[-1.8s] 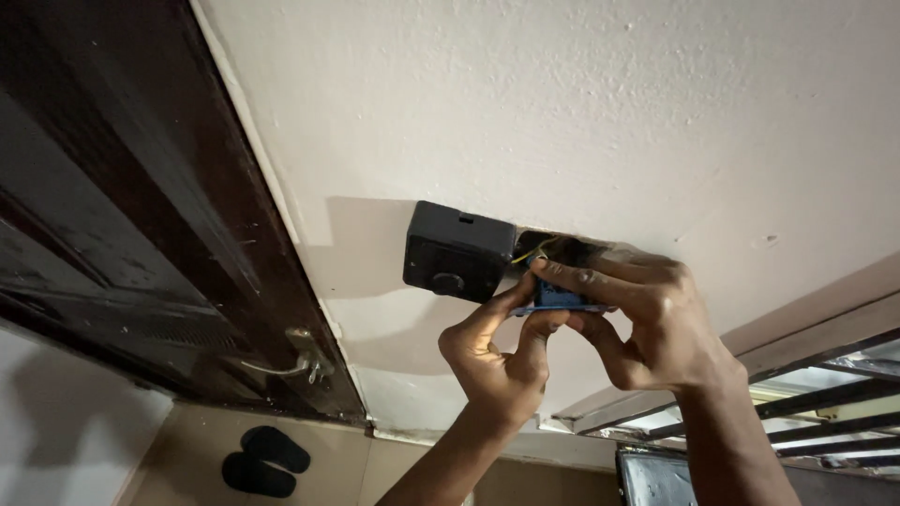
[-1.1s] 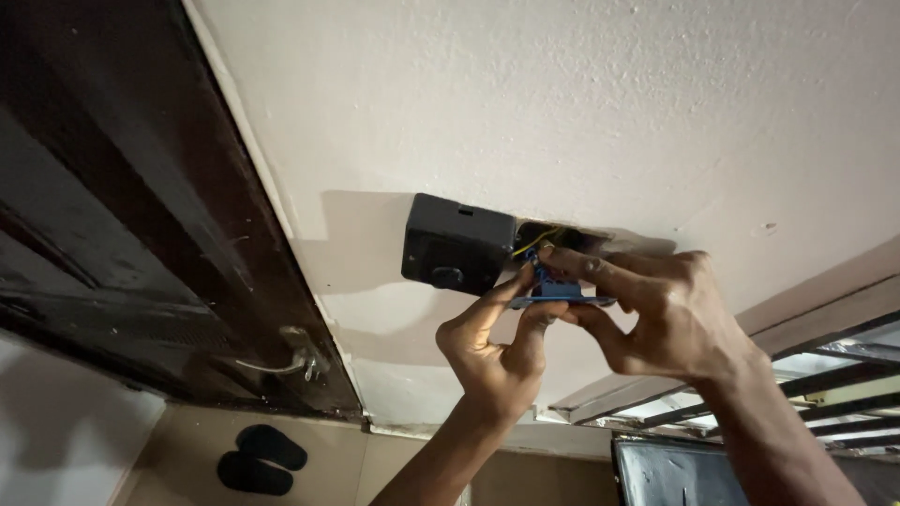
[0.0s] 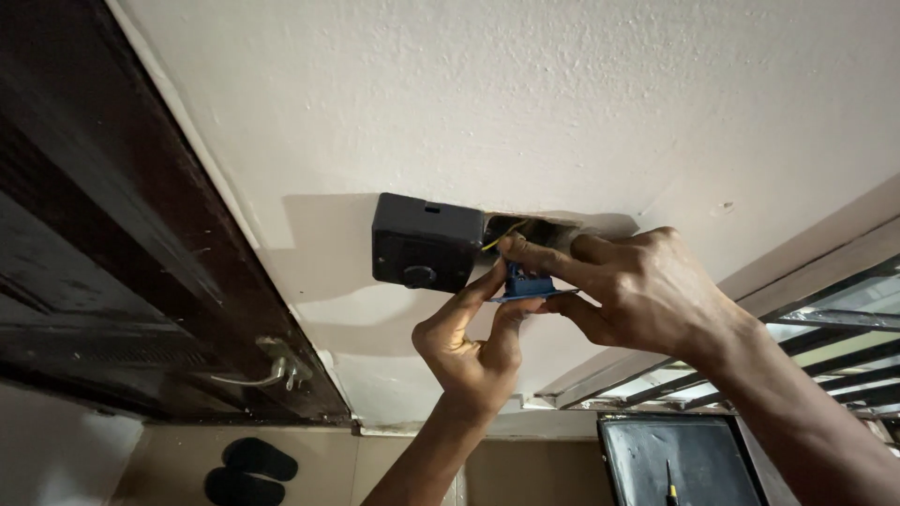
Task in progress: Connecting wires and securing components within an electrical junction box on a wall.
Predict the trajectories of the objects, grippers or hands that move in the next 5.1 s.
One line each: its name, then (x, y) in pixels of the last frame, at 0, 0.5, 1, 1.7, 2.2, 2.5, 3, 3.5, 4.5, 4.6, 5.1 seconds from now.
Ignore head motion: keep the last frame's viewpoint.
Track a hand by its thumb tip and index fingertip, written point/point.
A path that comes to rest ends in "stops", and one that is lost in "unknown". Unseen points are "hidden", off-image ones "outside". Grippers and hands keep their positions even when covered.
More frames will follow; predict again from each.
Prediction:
blue switch plate: (530, 287) (525, 285) (522, 272) (522, 259) (533, 262) (532, 261) (533, 263) (546, 261) (535, 262) stops
left hand: (515, 296)/(501, 260) (516, 291)/(500, 259) (512, 279)/(494, 248) (525, 260)/(497, 240) (522, 277)/(498, 244) (525, 274)/(502, 262) (513, 282)/(496, 257) (515, 276)/(506, 254) (529, 279)/(498, 239) (527, 275)/(503, 237) (522, 268)/(498, 238)
right hand: (538, 310)/(501, 245) (539, 305)/(521, 233) (535, 295)/(530, 229) (533, 275)/(539, 217) (539, 283)/(547, 216) (550, 279)/(557, 230) (552, 274)/(548, 229) (567, 263)/(564, 245) (559, 259)/(559, 245) (558, 259)/(563, 246) (556, 252)/(559, 244)

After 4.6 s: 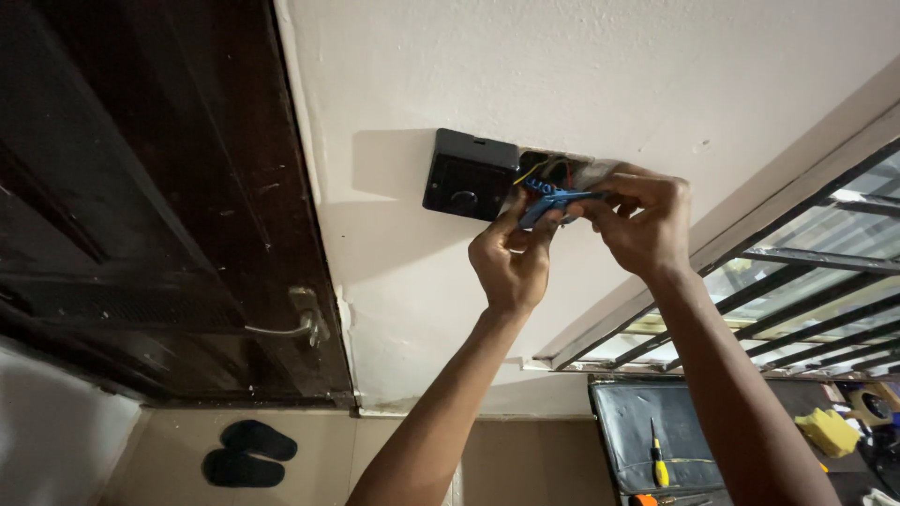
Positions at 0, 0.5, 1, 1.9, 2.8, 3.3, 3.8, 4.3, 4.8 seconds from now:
blue switch plate: (558, 202) (560, 200) (561, 194) (572, 188) (569, 184) (569, 184) (567, 175) (569, 178) (570, 188)
left hand: (555, 213)/(532, 187) (549, 210)/(527, 188) (537, 210)/(525, 195) (551, 191)/(532, 195) (536, 193)/(526, 211) (537, 190)/(531, 205) (537, 187)/(531, 205) (534, 188)/(525, 197) (542, 198)/(532, 208)
right hand: (578, 202)/(582, 190) (577, 194)/(580, 187) (581, 178)/(589, 177) (604, 197)/(594, 209) (604, 187)/(598, 200) (603, 180)/(604, 194) (603, 164)/(596, 189) (599, 170)/(598, 187) (601, 178)/(601, 191)

